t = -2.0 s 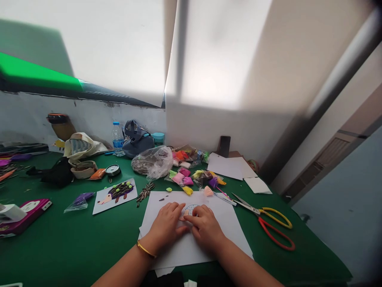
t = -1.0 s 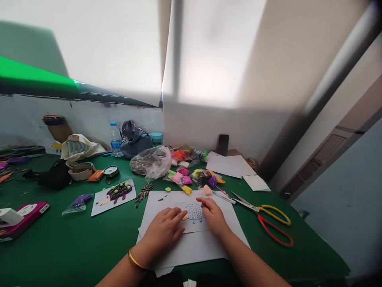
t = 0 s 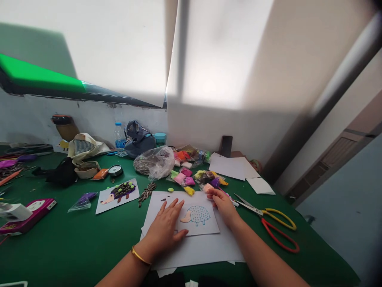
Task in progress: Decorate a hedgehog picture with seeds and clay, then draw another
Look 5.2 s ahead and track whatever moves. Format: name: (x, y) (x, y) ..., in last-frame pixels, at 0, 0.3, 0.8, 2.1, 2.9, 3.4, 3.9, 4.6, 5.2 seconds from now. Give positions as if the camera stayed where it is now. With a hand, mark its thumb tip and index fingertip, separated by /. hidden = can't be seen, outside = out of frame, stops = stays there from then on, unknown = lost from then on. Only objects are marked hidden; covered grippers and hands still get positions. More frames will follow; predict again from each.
small bag of brown clay: (207, 176) (207, 176) (207, 176) (207, 176) (209, 175) (207, 173) (197, 203) (195, 205) (195, 206)
left hand: (183, 232)/(185, 203) (184, 233)/(183, 203) (184, 234)/(183, 204) (184, 232)/(186, 212) (187, 203)/(190, 201) (184, 200)/(187, 199) (189, 205)/(188, 209) stops
right hand: (212, 198)/(207, 191) (213, 200)/(208, 194) (212, 200)/(207, 194) (210, 201)/(206, 193) (216, 176)/(210, 170) (209, 179)/(205, 176) (196, 209)/(194, 199) stops

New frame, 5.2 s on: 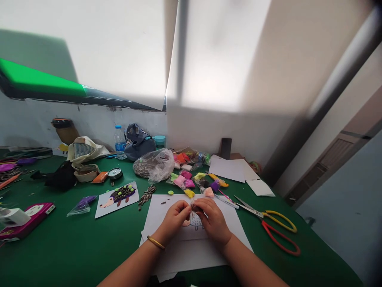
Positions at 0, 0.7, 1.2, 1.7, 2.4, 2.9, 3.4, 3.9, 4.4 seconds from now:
left hand: (192, 207)/(188, 214) (189, 206)/(189, 212) (191, 207)/(187, 211) (186, 205)/(185, 208) (192, 209)/(193, 209) (192, 210)/(196, 205) (193, 209)/(194, 209) stops

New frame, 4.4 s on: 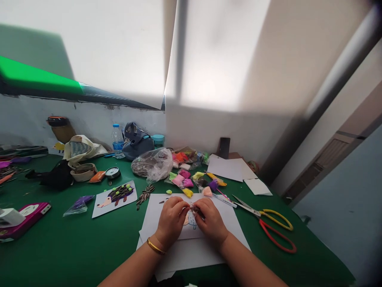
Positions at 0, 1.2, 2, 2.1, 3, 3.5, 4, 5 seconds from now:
small bag of brown clay: (195, 210) (196, 209) (197, 207) (198, 206) (206, 204) stops
tiny brown clay ball: hidden (183, 205) (181, 204) (182, 205) (179, 218) (177, 217) (177, 218) (178, 221)
left hand: (187, 207)/(189, 207) (186, 204)/(185, 208) (183, 203)/(182, 207) (183, 204)/(181, 207) (176, 220)/(180, 219) (175, 217)/(179, 219) (177, 217)/(179, 219) (173, 221)/(181, 217)
right hand: (195, 212)/(192, 209) (196, 212)/(193, 209) (197, 210)/(195, 208) (198, 208)/(196, 207) (205, 206)/(202, 202) stops

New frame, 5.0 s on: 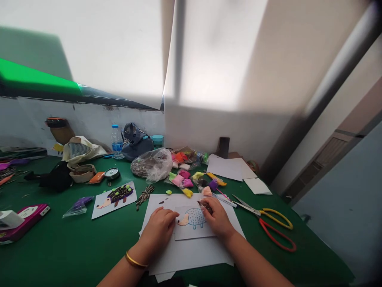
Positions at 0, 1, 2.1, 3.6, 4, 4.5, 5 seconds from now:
small bag of brown clay: (205, 206) (205, 205) (198, 213) (196, 213) stops
left hand: (172, 221)/(180, 218) (173, 224)/(182, 220) (192, 210)/(193, 212) (189, 212)/(190, 214) (187, 211)/(191, 209) (189, 213)/(192, 211) (190, 214)/(189, 215)
right hand: (203, 207)/(201, 203) (204, 207)/(201, 203) (197, 215)/(193, 212) (198, 216)/(194, 212) (198, 217)/(194, 213) (196, 217)/(192, 213) (195, 218)/(191, 214)

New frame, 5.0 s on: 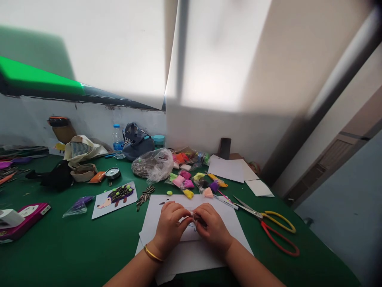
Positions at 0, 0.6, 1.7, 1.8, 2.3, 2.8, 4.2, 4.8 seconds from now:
small bag of brown clay: (197, 218) (195, 218) (228, 200) stops
small bag of black clay: (203, 184) (203, 184) (200, 184) (199, 181) (197, 207) (196, 211) (197, 217) (206, 210)
left hand: (191, 216)/(190, 216) (189, 215)/(192, 217) (182, 207)/(186, 207) (182, 206)/(186, 206) (190, 207)/(192, 205) (192, 213)/(190, 206) (191, 211)/(192, 214) (187, 207)/(190, 207)
right hand: (196, 220)/(192, 216) (196, 220)/(193, 214) (203, 183)/(198, 181) (202, 181)/(198, 179) (199, 211)/(193, 202) (198, 214)/(192, 207) (198, 220)/(195, 218) (207, 211)/(201, 206)

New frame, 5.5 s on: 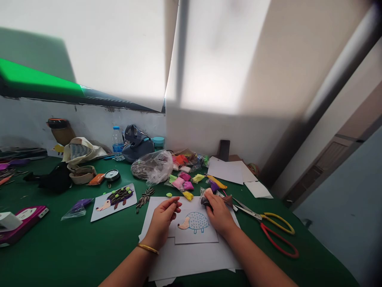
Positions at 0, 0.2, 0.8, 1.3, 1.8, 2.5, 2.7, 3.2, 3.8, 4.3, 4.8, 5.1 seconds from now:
left hand: (179, 202)/(180, 198) (175, 204)/(178, 198) (180, 203)/(179, 202) (180, 203)/(176, 207) (180, 203)/(178, 207) (181, 207)/(181, 210) (181, 209)/(179, 213) (182, 216)/(183, 218) (183, 220)/(183, 222) (183, 220)/(185, 221) stops

